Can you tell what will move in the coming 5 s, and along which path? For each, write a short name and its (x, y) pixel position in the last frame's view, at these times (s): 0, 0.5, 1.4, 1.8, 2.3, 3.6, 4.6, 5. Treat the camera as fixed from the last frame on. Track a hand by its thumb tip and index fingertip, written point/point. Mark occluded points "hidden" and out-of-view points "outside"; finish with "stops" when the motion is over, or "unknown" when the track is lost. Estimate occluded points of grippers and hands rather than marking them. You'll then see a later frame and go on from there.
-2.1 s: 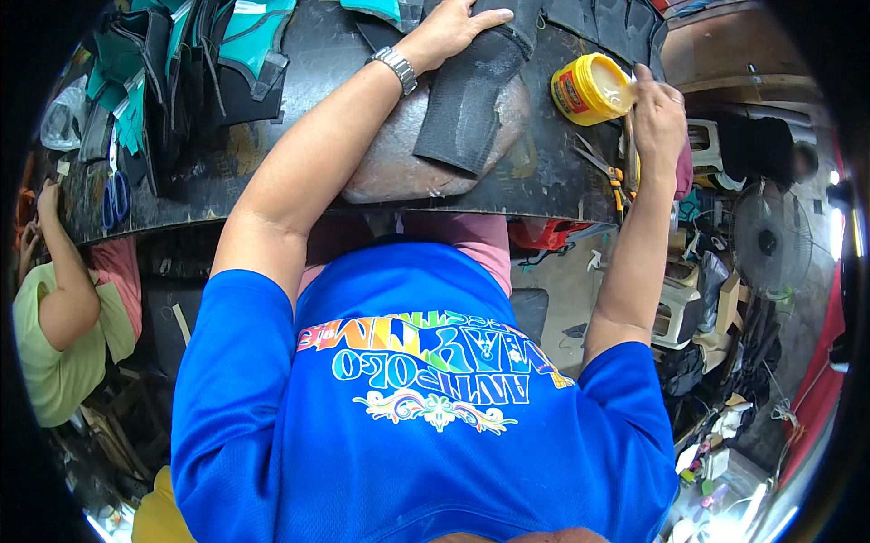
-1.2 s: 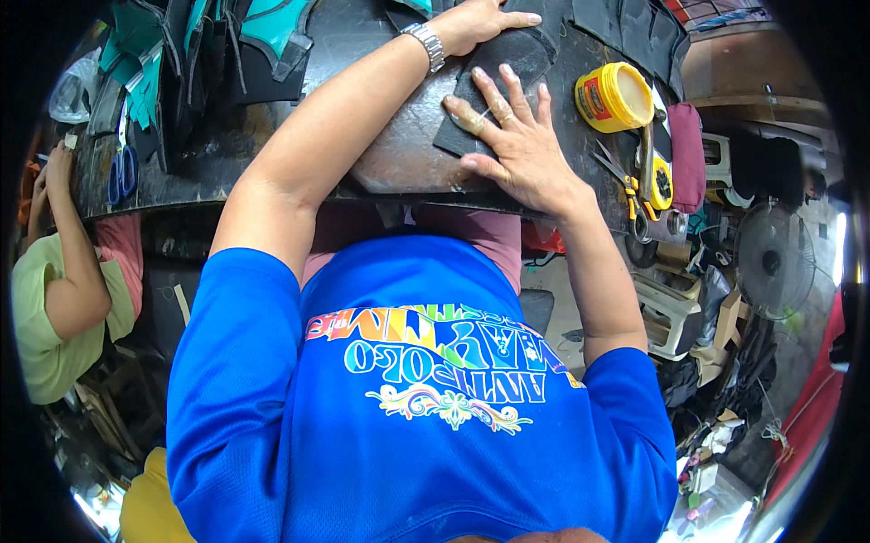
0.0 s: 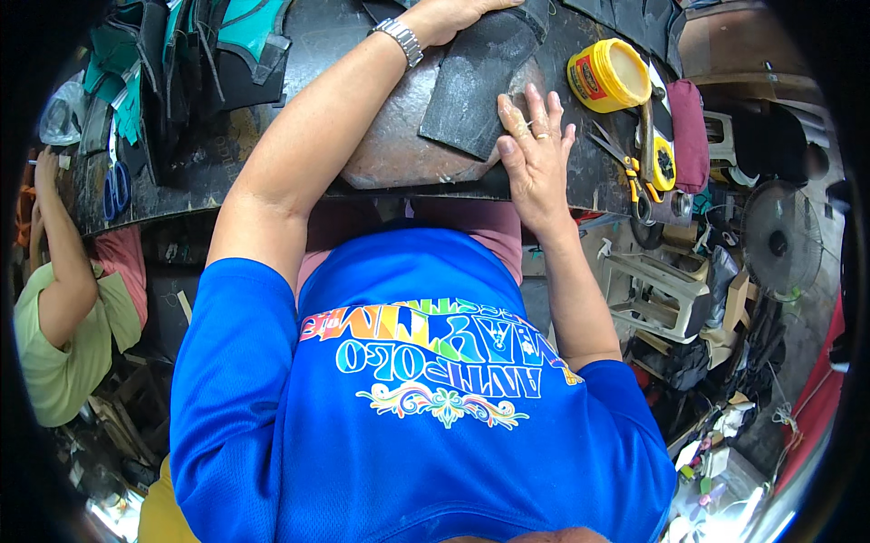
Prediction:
black padded fabric panel: (484, 62) (484, 59) (496, 51) outside (663, 16) (672, 19) hidden hidden
black and teal padded fabric panel: outside outside outside outside outside outside (377, 138) (378, 141)
left hand: outside (518, 3)/outside (467, 53)/(471, 6) outside (654, 2)/outside outside (408, 90)/(429, 47) (422, 92)/(451, 65)
right hand: (493, 143)/(500, 103) (505, 165)/(478, 126) (504, 187)/(476, 160) (598, 159)/(644, 140) (578, 176)/(637, 161) (638, 41)/(628, 51) (532, 80)/(507, 62) (477, 99)/(500, 52)

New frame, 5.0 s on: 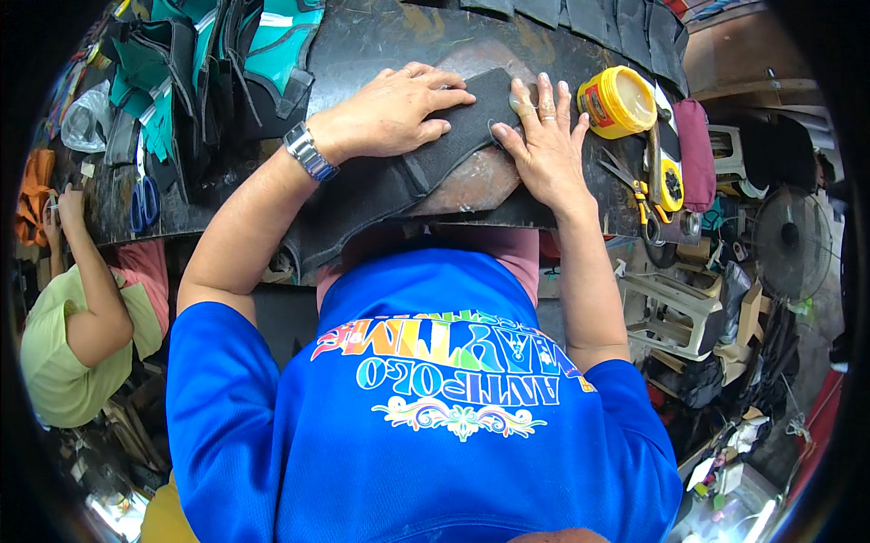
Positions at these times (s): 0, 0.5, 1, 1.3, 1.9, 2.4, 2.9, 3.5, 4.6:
black and teal padded fabric panel: (401, 170) (404, 168) (404, 160) (402, 170) (406, 174) (407, 177) (458, 126) (488, 136) (465, 126)
left hand: (441, 123)/(469, 97) (430, 111)/(461, 89) (407, 131)/(407, 95) (411, 146)/(416, 130) (411, 146)/(417, 127) (416, 147)/(426, 126) (512, 48)/(472, 23) (514, 71)/(505, 50) (518, 77)/(488, 61)
right hand: (493, 129)/(514, 83) (437, 205)/(442, 135) (652, 95)/(637, 85) (661, 81)/(674, 92) (485, 112)/(504, 67) (492, 132)/(466, 100) (649, 82)/(642, 93) (543, 117)/(538, 66) (446, 214)/(438, 160)

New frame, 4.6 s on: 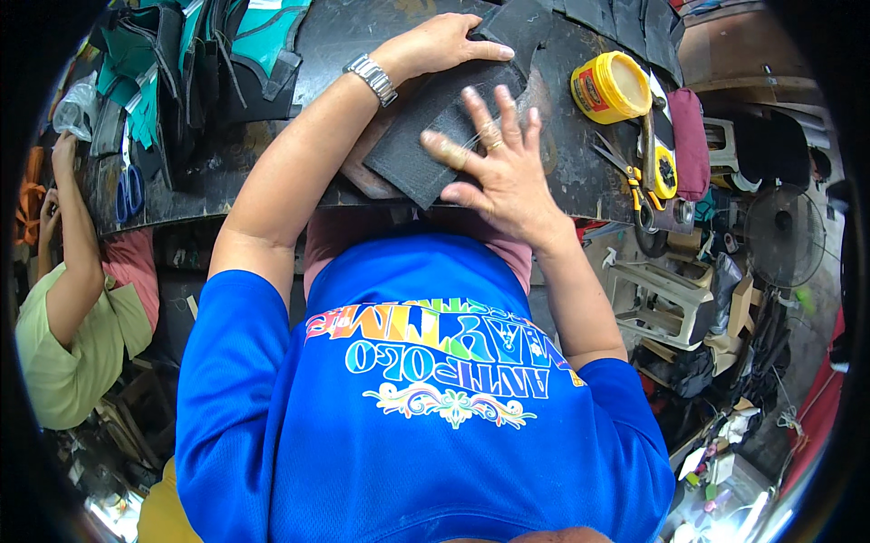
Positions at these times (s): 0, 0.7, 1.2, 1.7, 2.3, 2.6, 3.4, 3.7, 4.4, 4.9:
black and teal padded fabric panel: (455, 109) (473, 77) (459, 85) (462, 80) (465, 66) (463, 70) (454, 76) (451, 80) (509, 23) outside
left hand: (511, 59)/(480, 44) (535, 25)/outside (512, 32)/(503, 11) (514, 32)/(498, 12) (482, 27)/(476, 20) (479, 26)/(473, 18) (480, 24)/(469, 25) (469, 48)/(467, 32) outside outside
right hand: (436, 196)/(428, 142) (632, 81)/(641, 86) (553, 137)/(495, 121) (432, 215)/(410, 170) (399, 188)/(396, 119) (440, 121)/(420, 84) (425, 186)/(421, 130) (464, 197)/(451, 151) (523, 180)/(553, 126) (564, 179)/(620, 158)

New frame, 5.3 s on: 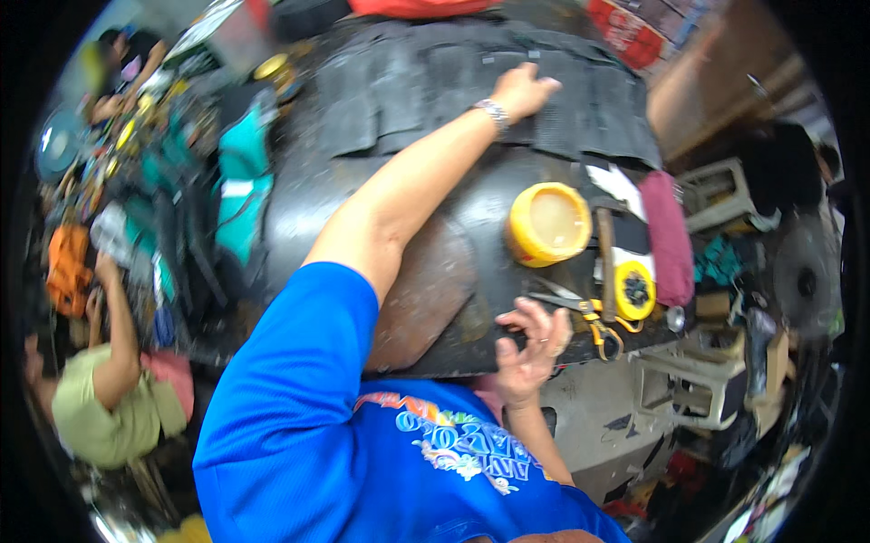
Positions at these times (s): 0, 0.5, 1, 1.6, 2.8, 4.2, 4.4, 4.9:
black and teal padded fabric panel: (560, 102) (522, 109) (522, 109) hidden hidden hidden hidden hidden
black and teal padded fabric panel: (242, 183) (242, 183) (252, 183) (275, 264) (349, 340) stops
left hand: (557, 85)/(530, 70) (235, 224)/(228, 192) (241, 245)/(230, 221) (251, 221)/(273, 195) (359, 315)/(366, 284) (350, 313)/(358, 281) (348, 320)/(357, 287) (348, 322)/(356, 289)
right hand: (494, 341)/(559, 305) (481, 309)/(537, 260) (287, 154)/(320, 95) (344, 236)/(302, 186) (506, 246)/(528, 267) (385, 369)/(377, 318) (430, 271)/(428, 230) (403, 280)/(409, 218)

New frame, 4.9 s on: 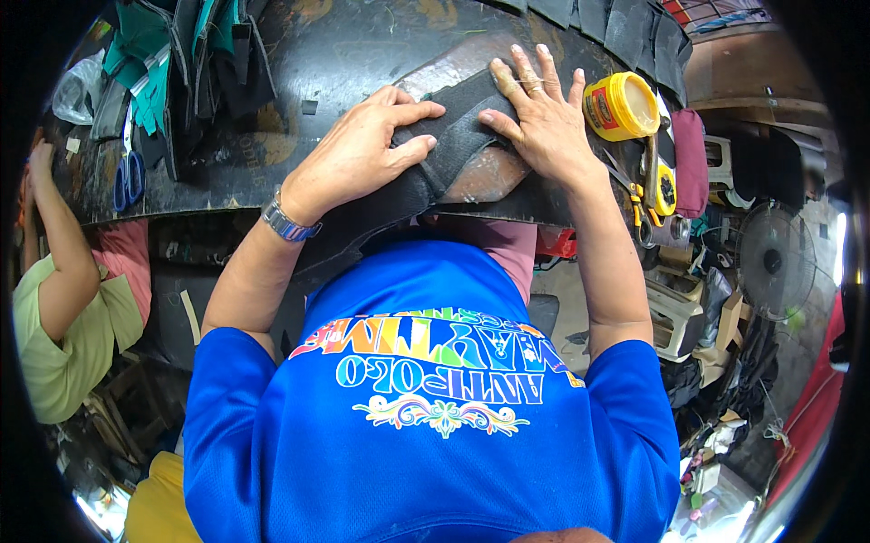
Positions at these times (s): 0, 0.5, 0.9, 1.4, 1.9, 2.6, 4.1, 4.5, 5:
black and teal padded fabric panel: (419, 170) (418, 173) (422, 168) (421, 168) (421, 174) (428, 163) (465, 126) (461, 133) (493, 107)
left hand: (429, 143)/(437, 111) (429, 144)/(437, 109) (428, 143)/(435, 109) (423, 140)/(435, 109) (423, 140)/(434, 109) (441, 140)/(457, 105) (521, 48)/(517, 61) (535, 49)/(507, 47) (545, 43)/(552, 35)
right hand: (477, 119)/(495, 62) (478, 121)/(480, 75) (558, 91)/(569, 54) (512, 158)/(523, 124) (540, 106)/(535, 98) (555, 168)/(526, 138) (497, 151)/(508, 93) (481, 160)/(487, 108) (492, 154)/(494, 105)

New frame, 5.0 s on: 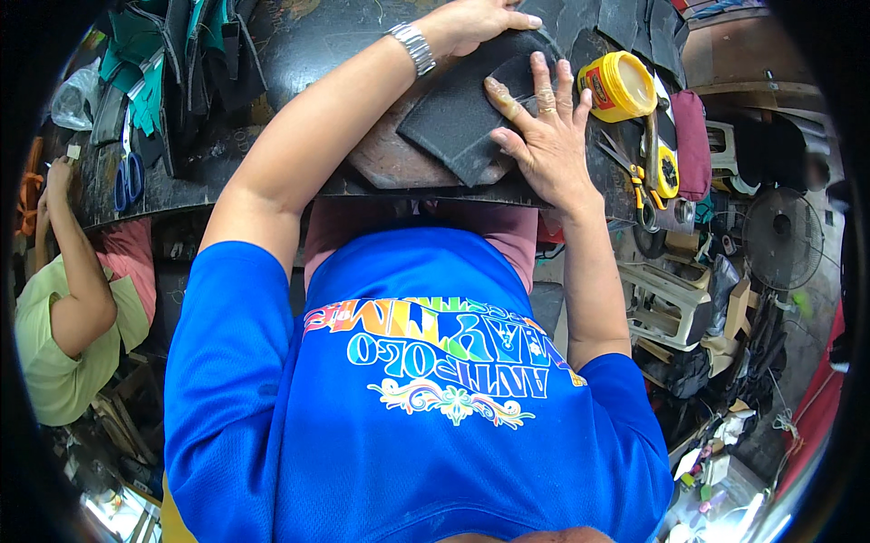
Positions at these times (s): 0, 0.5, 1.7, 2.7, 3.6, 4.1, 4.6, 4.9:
black and teal padded fabric panel: (487, 92) (486, 93) (493, 94) (503, 92) (501, 80) (501, 79) (494, 93) (492, 89)
left hand: (535, 26)/(542, 18) (529, 19)/(517, 7) (520, 47)/(530, 12) (508, 51)/(523, 12) (504, 49)/(517, 18) stops
right hand: (486, 138)/(487, 89) (449, 213)/(439, 156) (455, 229)/(460, 169) (595, 102)/(588, 130) (416, 190)/(414, 122) (432, 165)/(425, 111) (518, 193)/(471, 159) (478, 219)/(460, 175)

